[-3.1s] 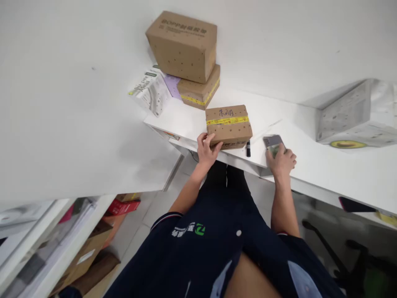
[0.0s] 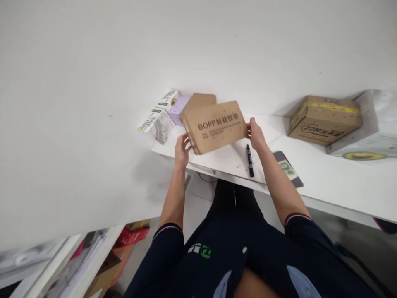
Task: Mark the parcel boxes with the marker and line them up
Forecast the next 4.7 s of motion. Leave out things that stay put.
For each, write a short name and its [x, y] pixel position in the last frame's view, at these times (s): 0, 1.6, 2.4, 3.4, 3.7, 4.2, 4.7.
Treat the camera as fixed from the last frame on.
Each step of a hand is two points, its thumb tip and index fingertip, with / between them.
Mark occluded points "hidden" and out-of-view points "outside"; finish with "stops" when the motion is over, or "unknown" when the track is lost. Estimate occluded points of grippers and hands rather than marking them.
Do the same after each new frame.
long cardboard box with white shipping label: [215, 127] [231, 156] [231, 158] [232, 157] [228, 157] [231, 159] [230, 154]
left hand: [181, 134]/[187, 133] [197, 173]/[198, 163] [189, 173]/[197, 167] [200, 170]/[203, 161] [198, 175]/[198, 161] [203, 178]/[199, 163] [207, 175]/[202, 164]
right hand: [253, 116]/[243, 126] [269, 167]/[264, 157] [261, 180]/[257, 170] [262, 172]/[264, 161] [260, 174]/[263, 162] [261, 176]/[266, 162] [262, 173]/[262, 168]

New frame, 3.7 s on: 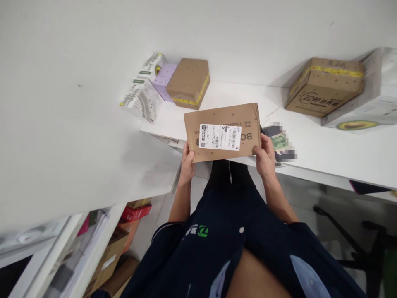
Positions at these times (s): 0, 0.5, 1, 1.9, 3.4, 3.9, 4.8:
long cardboard box with white shipping label: [223, 132] [226, 133] [224, 129] [226, 128] [239, 124] [239, 125] [230, 119]
black marker: hidden hidden hidden hidden [250, 119] [247, 121] [282, 133]
left hand: [191, 151]/[191, 138] [196, 154]/[192, 140] [201, 152]/[195, 141] [217, 146]/[208, 135] [227, 146]/[216, 136] [227, 147]/[216, 137] [220, 139]/[209, 129]
right hand: [254, 148]/[258, 135] [255, 150]/[260, 136] [256, 148]/[256, 143] [255, 141]/[255, 136] [238, 119]/[235, 123] [234, 122]/[232, 125] [278, 131]/[276, 123]

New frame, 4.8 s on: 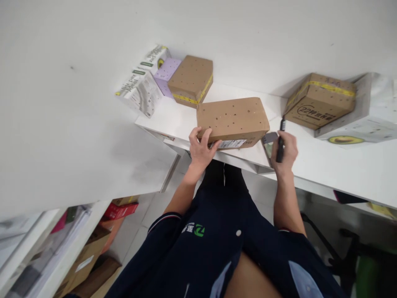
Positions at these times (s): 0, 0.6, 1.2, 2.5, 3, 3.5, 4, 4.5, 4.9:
long cardboard box with white shipping label: [232, 123] [233, 122] [233, 123] hidden hidden hidden [234, 123] [233, 122] [228, 103]
black marker: [281, 141] [257, 148] stops
smartphone with banknote in its case: [271, 145] [274, 148] [279, 146] [221, 155] [223, 156] [225, 156] [290, 154] [284, 157] [287, 158]
right hand: [277, 139]/[276, 131] [265, 150]/[273, 136] [273, 151]/[288, 142] [231, 144]/[209, 149] unknown

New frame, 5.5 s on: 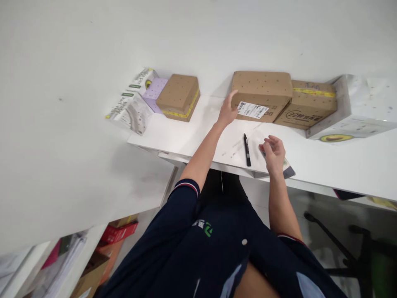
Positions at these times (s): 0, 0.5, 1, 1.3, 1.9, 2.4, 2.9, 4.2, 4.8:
small plain cardboard box with yellow tape: [179, 97] [179, 97] [179, 99] [197, 125] [214, 139] [212, 139] [210, 142] [213, 139] [213, 143]
left hand: [239, 106]/[237, 91] [189, 109]/[173, 96] [187, 115]/[175, 101] [209, 145]/[195, 130] [202, 161]/[196, 149] [192, 156]/[196, 153] [205, 162]/[201, 154] [201, 158]/[202, 160] [200, 160]/[195, 154]
right hand: [265, 143]/[268, 137] [253, 160]/[256, 156] [249, 162]/[251, 158] [248, 161]/[249, 158] [246, 153]/[245, 149] [228, 154]/[230, 145] [230, 161]/[227, 159] [215, 166]/[222, 147] [224, 163]/[231, 153]

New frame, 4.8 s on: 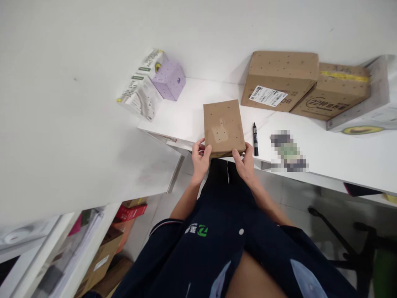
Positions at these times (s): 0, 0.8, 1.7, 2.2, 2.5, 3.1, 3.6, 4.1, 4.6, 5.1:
small plain cardboard box with yellow tape: [224, 128] [224, 121] [236, 120] [224, 126] [225, 125] [233, 124] [237, 121] stops
black marker: [256, 139] [256, 139] [256, 139] [256, 139] [256, 139] [258, 136] [297, 129] [259, 118] [269, 116] [264, 116]
left hand: [210, 145]/[204, 140] [212, 149]/[206, 142] [214, 154]/[214, 151] [230, 158]/[230, 148] [231, 153]/[232, 143] [233, 148]/[225, 141] [240, 146]/[231, 138] [238, 142]/[230, 133] stops
right hand: [234, 149]/[241, 141] [241, 146]/[243, 138] [241, 146]/[243, 139] [237, 146]/[234, 144] [243, 147]/[244, 140] [258, 139]/[254, 133] [283, 125]/[288, 122] [250, 111]/[244, 112] [249, 117]/[247, 122] [243, 118]/[245, 125]

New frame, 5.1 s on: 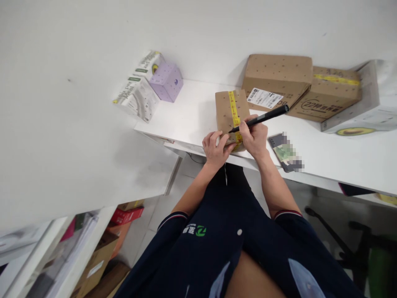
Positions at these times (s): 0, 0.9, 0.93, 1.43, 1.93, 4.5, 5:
black marker: [259, 119] [290, 122] [294, 123] [254, 134] [249, 151] stops
smartphone with banknote in its case: [285, 152] [285, 152] [285, 152] [285, 152] [280, 151] [233, 164] [287, 157]
right hand: [240, 121]/[242, 127] [277, 114]/[270, 121] [281, 114]/[274, 121] [251, 139]/[256, 138] [276, 156]/[289, 146] [239, 146]/[215, 148] [286, 148]/[279, 142]

